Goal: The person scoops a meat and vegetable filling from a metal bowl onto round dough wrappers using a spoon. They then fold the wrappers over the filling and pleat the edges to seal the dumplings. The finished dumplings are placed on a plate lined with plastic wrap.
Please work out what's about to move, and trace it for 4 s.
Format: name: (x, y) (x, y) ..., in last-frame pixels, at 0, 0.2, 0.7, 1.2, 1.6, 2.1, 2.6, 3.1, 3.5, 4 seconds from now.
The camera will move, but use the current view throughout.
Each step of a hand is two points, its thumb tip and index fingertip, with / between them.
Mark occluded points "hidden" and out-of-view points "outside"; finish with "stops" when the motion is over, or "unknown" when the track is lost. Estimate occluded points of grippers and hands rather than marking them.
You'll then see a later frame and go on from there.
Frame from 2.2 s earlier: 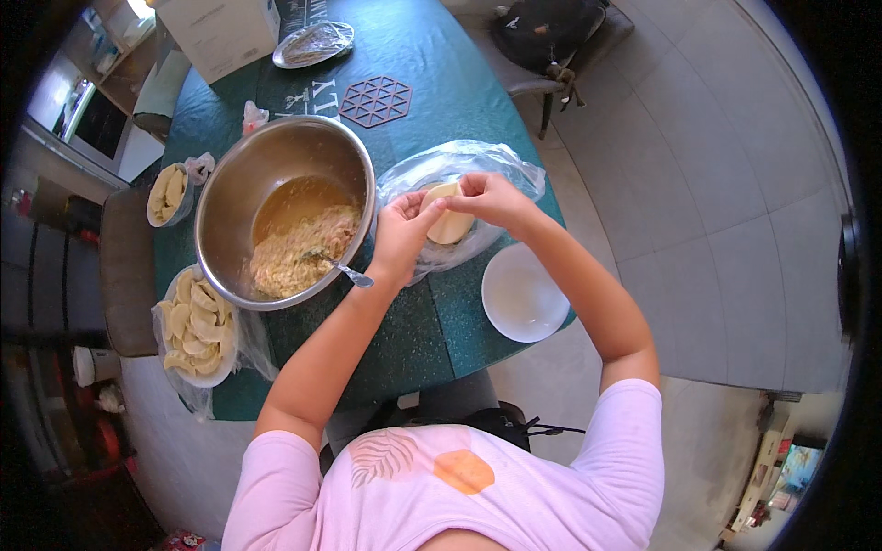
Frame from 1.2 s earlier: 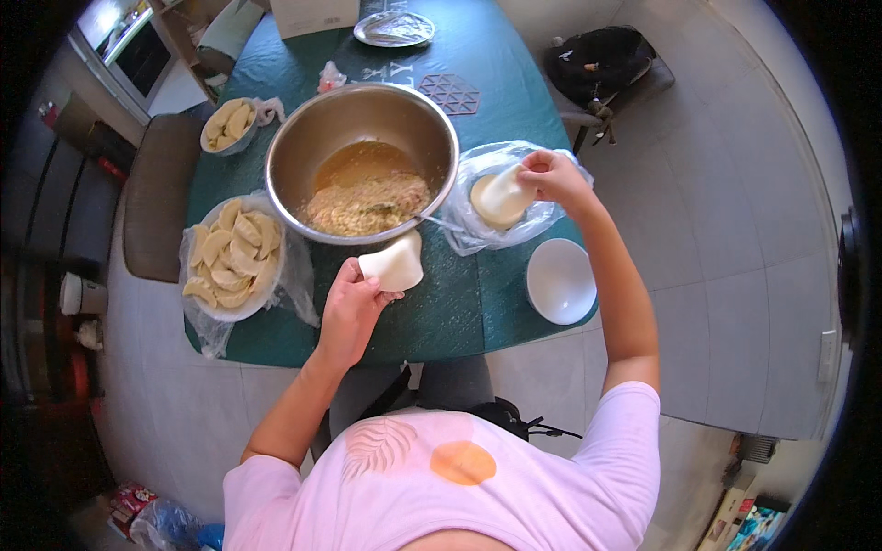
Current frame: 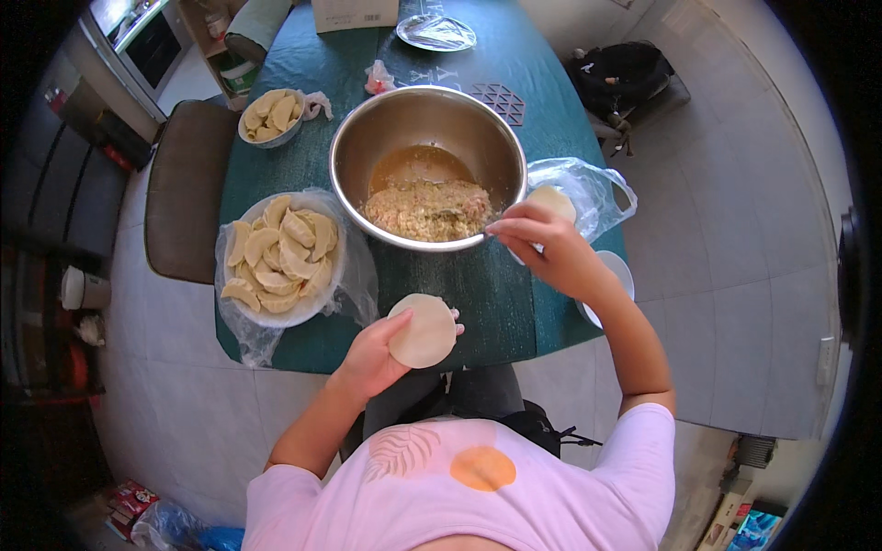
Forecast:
round dough wrapper: (422, 331) (413, 311) (413, 295) (414, 301) (417, 312) (416, 306) (403, 299) (418, 233) (430, 220) (420, 227)
metal spoon: (477, 219) (486, 181) (462, 189) (445, 206) (476, 205) (478, 222) (487, 197) (505, 162) (470, 233) (479, 244)
left hand: (411, 312)/(439, 300) (404, 295)/(425, 288) (402, 281)/(418, 273) (399, 286)/(413, 280) (407, 300)/(409, 295) (400, 288)/(419, 280) (386, 281)/(394, 271) (387, 219)/(412, 205) (393, 192)/(427, 185) (391, 192)/(427, 193)
right hand: (509, 242)/(500, 228) (517, 199)/(512, 189) (487, 215)/(486, 206) (483, 242)/(475, 224) (511, 238)/(505, 225) (522, 225)/(516, 227) (513, 159)/(504, 178) (593, 145)/(568, 151) (531, 298)/(526, 285) (550, 304)/(543, 291)

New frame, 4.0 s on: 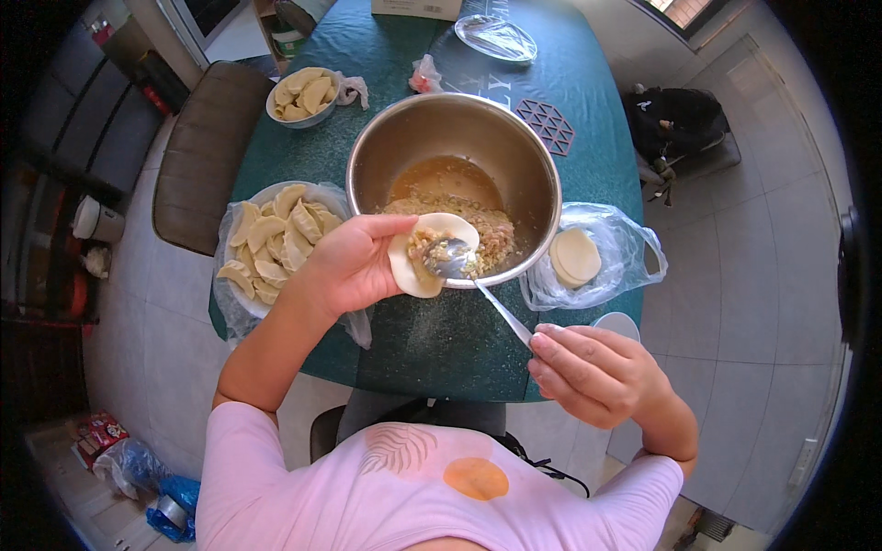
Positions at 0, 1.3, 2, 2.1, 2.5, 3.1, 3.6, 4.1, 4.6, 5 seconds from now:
round dough wrapper: (431, 253) (363, 217) (368, 215) (369, 214) (420, 224) (429, 226) (431, 275) (547, 376) (567, 407) (564, 386)
metal spoon: (488, 293) (505, 260) (506, 246) (509, 244) (527, 194) (491, 250) (514, 276) stops
left hand: (406, 211)/(447, 217) (324, 200)/(358, 189) (332, 193)/(363, 187) (333, 194)/(365, 187) (382, 186)/(423, 186) (387, 181)/(436, 186) (390, 278)/(430, 234) (519, 405)/(559, 348) (542, 438)/(581, 380) (538, 415)/(574, 361)
right hand: (546, 373)/(542, 360) (535, 293)/(536, 280) (560, 214)/(546, 227) (567, 214)/(553, 226) (623, 196)/(594, 197) (555, 324)/(552, 303) (583, 300)/(572, 280) (603, 355)/(595, 349) (616, 404)/(608, 400) (618, 388)/(612, 371)

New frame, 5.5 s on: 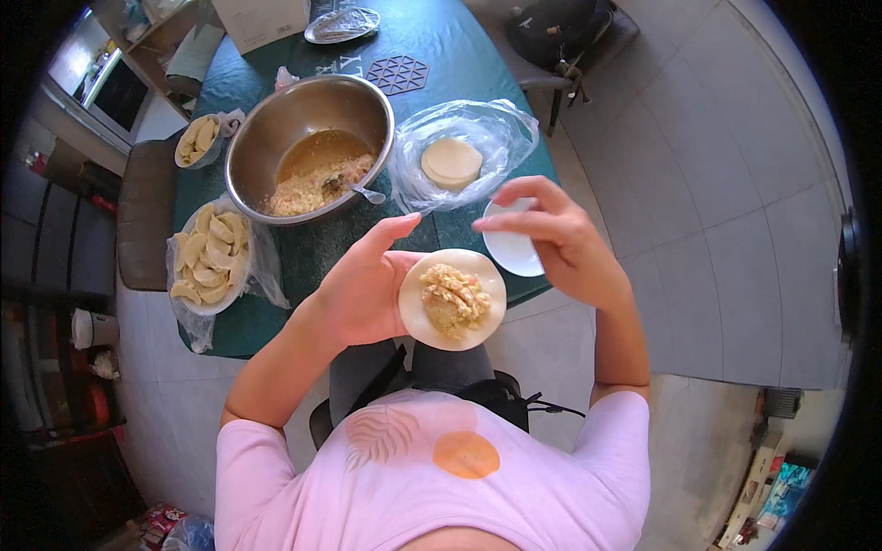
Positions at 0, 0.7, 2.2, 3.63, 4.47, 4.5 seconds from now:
round dough wrapper: (452, 299) (433, 276) (397, 291) (391, 284) (400, 284) (400, 284)
left hand: (403, 215)/(474, 269) (403, 239)/(452, 245) (415, 275)/(423, 265) (409, 268)/(410, 256) (401, 263)/(407, 252) (400, 263)/(407, 253)
right hand: (527, 242)/(486, 230) (492, 283)/(484, 268) (448, 287)/(449, 272) (441, 286)/(443, 274) (447, 281)/(445, 264) (448, 282)/(445, 264)

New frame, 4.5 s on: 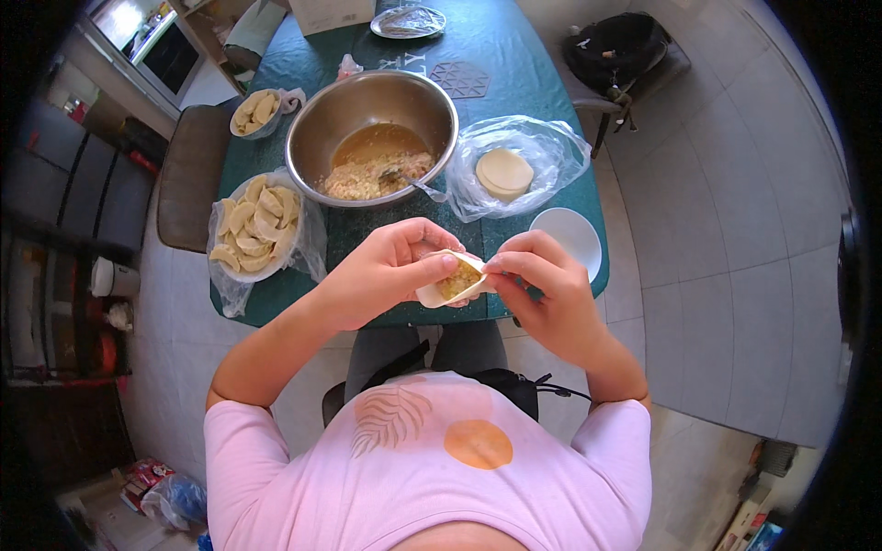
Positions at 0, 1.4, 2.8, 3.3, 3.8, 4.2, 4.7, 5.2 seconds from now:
round dough wrapper: (452, 280) (458, 285) (447, 277) (430, 245) (427, 252) (418, 256) (408, 235) (385, 224)
left hand: (456, 260)/(462, 252) (460, 278)/(469, 267) (444, 276)/(444, 254) (442, 269)/(440, 216) (434, 273)/(431, 224) (431, 271)/(425, 226) (404, 241)/(412, 204) (388, 234)/(389, 196)
right hand: (496, 284)/(497, 267) (494, 299)/(486, 276) (475, 288)/(460, 255) (461, 252)/(458, 232) (448, 257)/(445, 229) (441, 252)/(438, 230) (444, 246)/(452, 230) (412, 254)/(433, 241)

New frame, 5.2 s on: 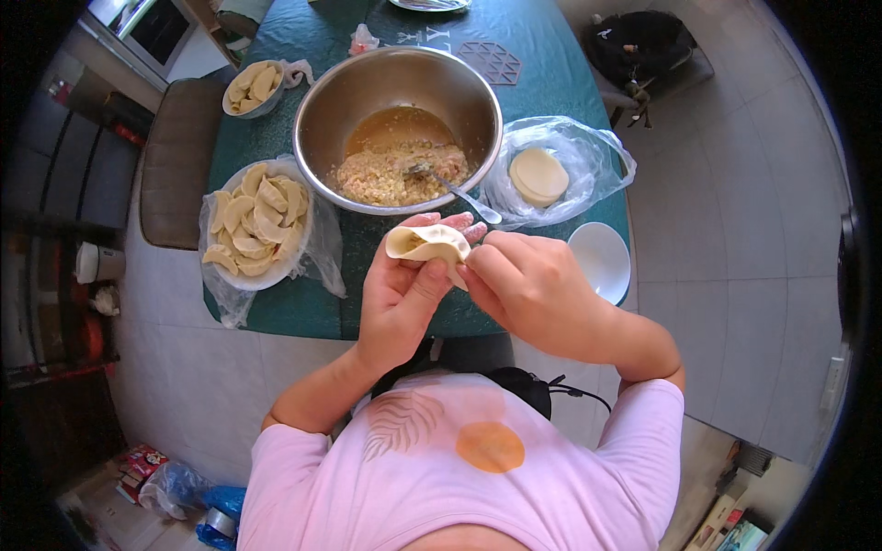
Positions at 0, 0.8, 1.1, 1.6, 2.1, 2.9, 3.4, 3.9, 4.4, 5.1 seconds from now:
round dough wrapper: (431, 248) (423, 257) (417, 259) (410, 261) (409, 259) (387, 257) (383, 263) (378, 261) (378, 250) (396, 227)
metal spoon: (455, 190) (455, 190) (455, 190) (455, 190) (455, 190) (437, 187) (423, 179) (436, 169) (463, 142) (465, 172)
left hand: (436, 262)/(434, 212) (430, 274)/(421, 223) (425, 276)/(413, 225) (416, 283)/(398, 226) (411, 275)/(394, 220) (403, 270)/(395, 226) (376, 250)/(392, 230) (368, 252)/(389, 232) (367, 243)/(387, 220) (405, 237)/(406, 200)
right hand: (464, 286)/(488, 273) (462, 288)/(480, 265) (459, 284)/(472, 261) (457, 294)/(472, 267) (461, 296)/(480, 276) (467, 217)/(451, 199) (472, 186)/(461, 174) (492, 138)/(477, 146) (544, 121)/(523, 124) (594, 155)/(561, 150)

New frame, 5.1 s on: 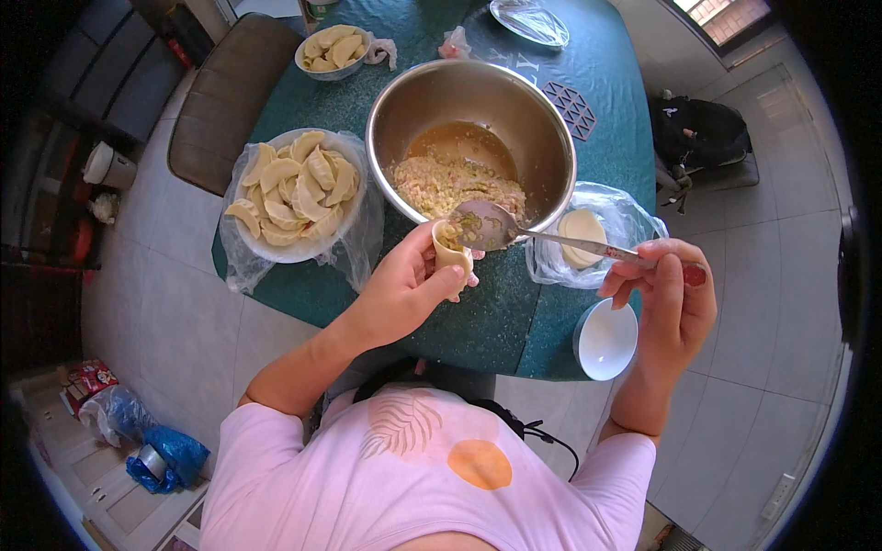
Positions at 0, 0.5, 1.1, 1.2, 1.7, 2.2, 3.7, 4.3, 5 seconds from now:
round dough wrapper: (453, 252) (459, 264) (441, 254) (449, 260) (484, 298) (484, 310) (489, 333) (490, 339) (488, 341)
metal spoon: (565, 241) (542, 293) (507, 230) stops
left hand: (463, 268)/(469, 227) (451, 251)/(472, 231) (433, 266)/(441, 205) (443, 273)/(453, 211) (480, 312)/(492, 250) (479, 325)/(492, 263) (483, 345)/(477, 296) (478, 355)/(476, 314) (482, 355)/(483, 315)
right hand: (670, 263)/(646, 248) (570, 366)/(585, 342) (554, 261)/(536, 234) (563, 265)/(557, 233) (499, 312)/(492, 288) (499, 324)/(511, 301) (503, 342)/(511, 322) (502, 343)/(505, 321) (502, 352)/(511, 326)

